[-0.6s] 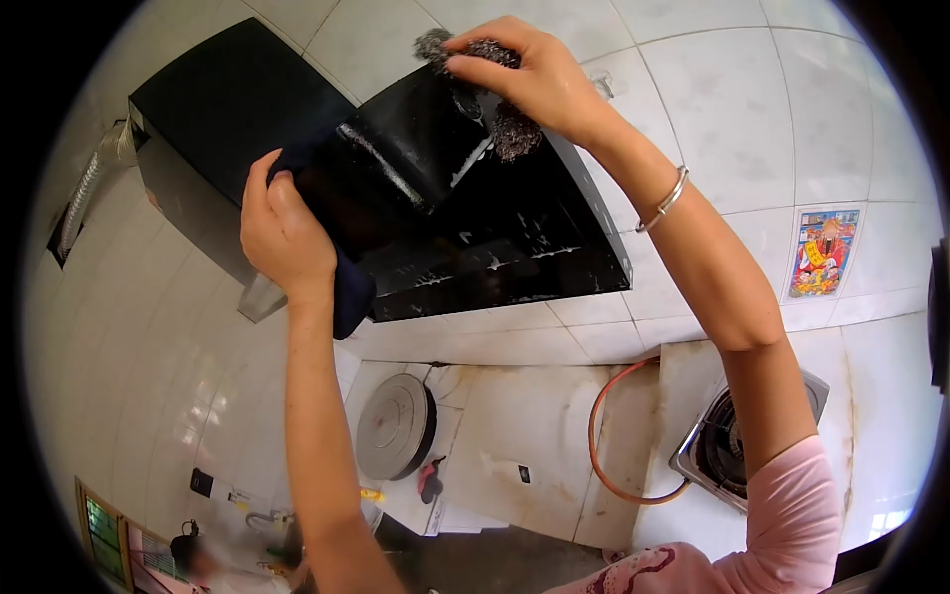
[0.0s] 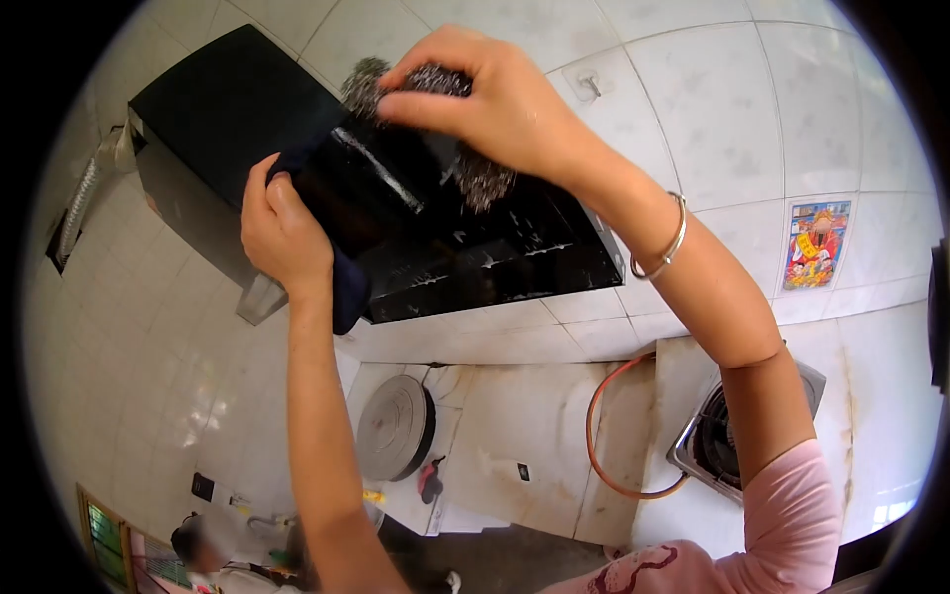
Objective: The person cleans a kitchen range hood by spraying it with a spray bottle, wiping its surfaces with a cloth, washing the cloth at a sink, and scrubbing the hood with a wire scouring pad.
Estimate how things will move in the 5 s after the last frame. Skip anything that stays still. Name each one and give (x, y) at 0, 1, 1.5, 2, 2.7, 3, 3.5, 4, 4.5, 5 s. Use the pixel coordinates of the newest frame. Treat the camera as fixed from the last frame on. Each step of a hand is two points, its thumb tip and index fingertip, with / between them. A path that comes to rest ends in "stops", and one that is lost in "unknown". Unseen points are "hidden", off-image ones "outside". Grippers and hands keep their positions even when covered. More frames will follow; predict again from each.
steel wire scouring pad: (430, 95) (413, 94) (425, 77) (522, 86) (531, 91) (508, 66) (513, 84) (531, 104) (502, 123) (451, 97)
right hand: (390, 112)/(396, 85) (370, 101)/(387, 90) (369, 81)/(387, 74) (499, 64)/(507, 62) (510, 82)/(511, 67) (486, 40)/(487, 29) (490, 61)/(487, 45) (519, 93)/(515, 77) (504, 134)/(500, 113) (447, 105)/(441, 83)

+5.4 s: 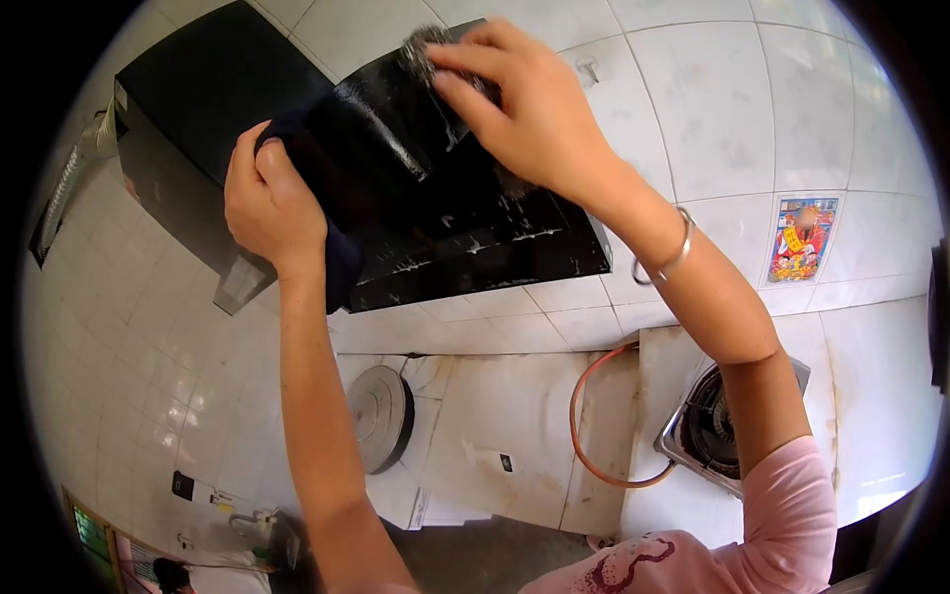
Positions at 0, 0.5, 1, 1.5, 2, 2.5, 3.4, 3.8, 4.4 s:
steel wire scouring pad: (454, 74) (455, 126) (442, 157) (371, 163) (374, 159) (365, 115) (523, 71) (486, 51) (490, 55)
right hand: (451, 80)/(440, 56) (460, 150)/(442, 118) (451, 185)/(429, 162) (396, 180)/(360, 164) (389, 177)/(367, 154) (367, 125)/(344, 97) (496, 49)/(502, 45) (451, 35)/(450, 24) (458, 38)/(456, 25)

